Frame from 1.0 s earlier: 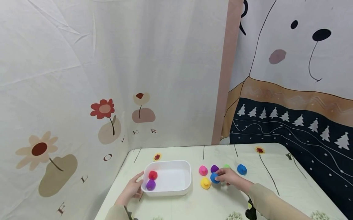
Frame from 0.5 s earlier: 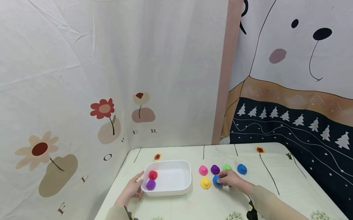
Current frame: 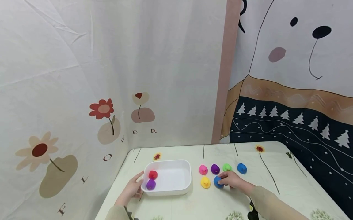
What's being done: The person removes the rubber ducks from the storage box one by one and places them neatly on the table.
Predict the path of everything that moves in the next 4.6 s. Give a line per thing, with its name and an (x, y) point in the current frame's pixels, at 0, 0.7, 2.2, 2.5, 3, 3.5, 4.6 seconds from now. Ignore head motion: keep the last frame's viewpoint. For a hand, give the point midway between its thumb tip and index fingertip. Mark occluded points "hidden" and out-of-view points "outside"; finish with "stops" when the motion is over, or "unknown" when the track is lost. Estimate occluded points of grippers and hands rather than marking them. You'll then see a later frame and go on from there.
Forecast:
right hand: (214, 181) (214, 182) (169, 170) (160, 173) (150, 179) (146, 183) (142, 186)

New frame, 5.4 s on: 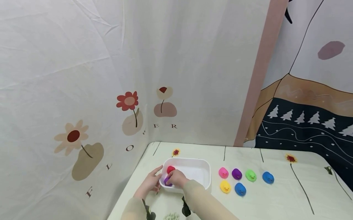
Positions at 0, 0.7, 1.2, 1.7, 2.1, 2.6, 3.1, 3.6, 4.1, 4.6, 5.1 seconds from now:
purple rubber duck: (168, 181) (173, 178) (176, 176) (179, 175) (182, 176) (184, 176) (189, 176) (193, 175) (199, 174) (210, 173) (219, 173)
right hand: (162, 183) (166, 178) (170, 176) (173, 176) (175, 176) (178, 176) (184, 176) (188, 175) (194, 174) (205, 172) (214, 172)

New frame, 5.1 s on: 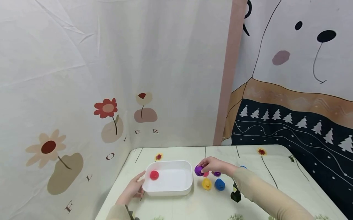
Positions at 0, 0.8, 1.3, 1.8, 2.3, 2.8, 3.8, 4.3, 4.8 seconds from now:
purple rubber duck: (199, 170) (209, 171) (217, 171) (222, 173) (226, 175) (230, 179) (233, 182) stops
right hand: (195, 170) (206, 171) (213, 171) (217, 172) (223, 175) (227, 179) (229, 182) (229, 182) (222, 172)

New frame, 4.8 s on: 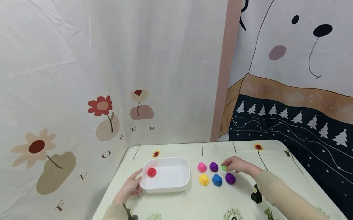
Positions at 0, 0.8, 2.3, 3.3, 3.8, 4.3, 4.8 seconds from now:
right hand: (219, 169) (184, 164) (152, 169) (145, 173) (145, 174) stops

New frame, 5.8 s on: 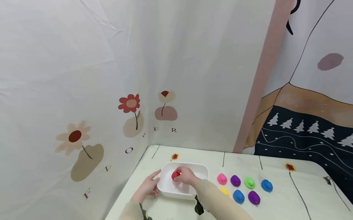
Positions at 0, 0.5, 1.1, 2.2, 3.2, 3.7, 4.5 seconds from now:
red rubber duck: (176, 175) (181, 174) (184, 174) (193, 172) (206, 168) (214, 168) (226, 168)
right hand: (170, 178) (174, 176) (178, 176) (187, 174) (200, 170) (208, 169) (220, 169)

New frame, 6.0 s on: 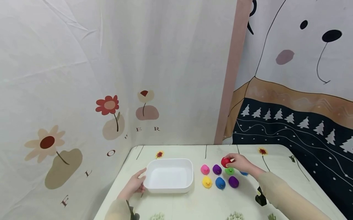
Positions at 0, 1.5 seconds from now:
red rubber duck: (226, 162) (246, 179)
right hand: (221, 163) (242, 179)

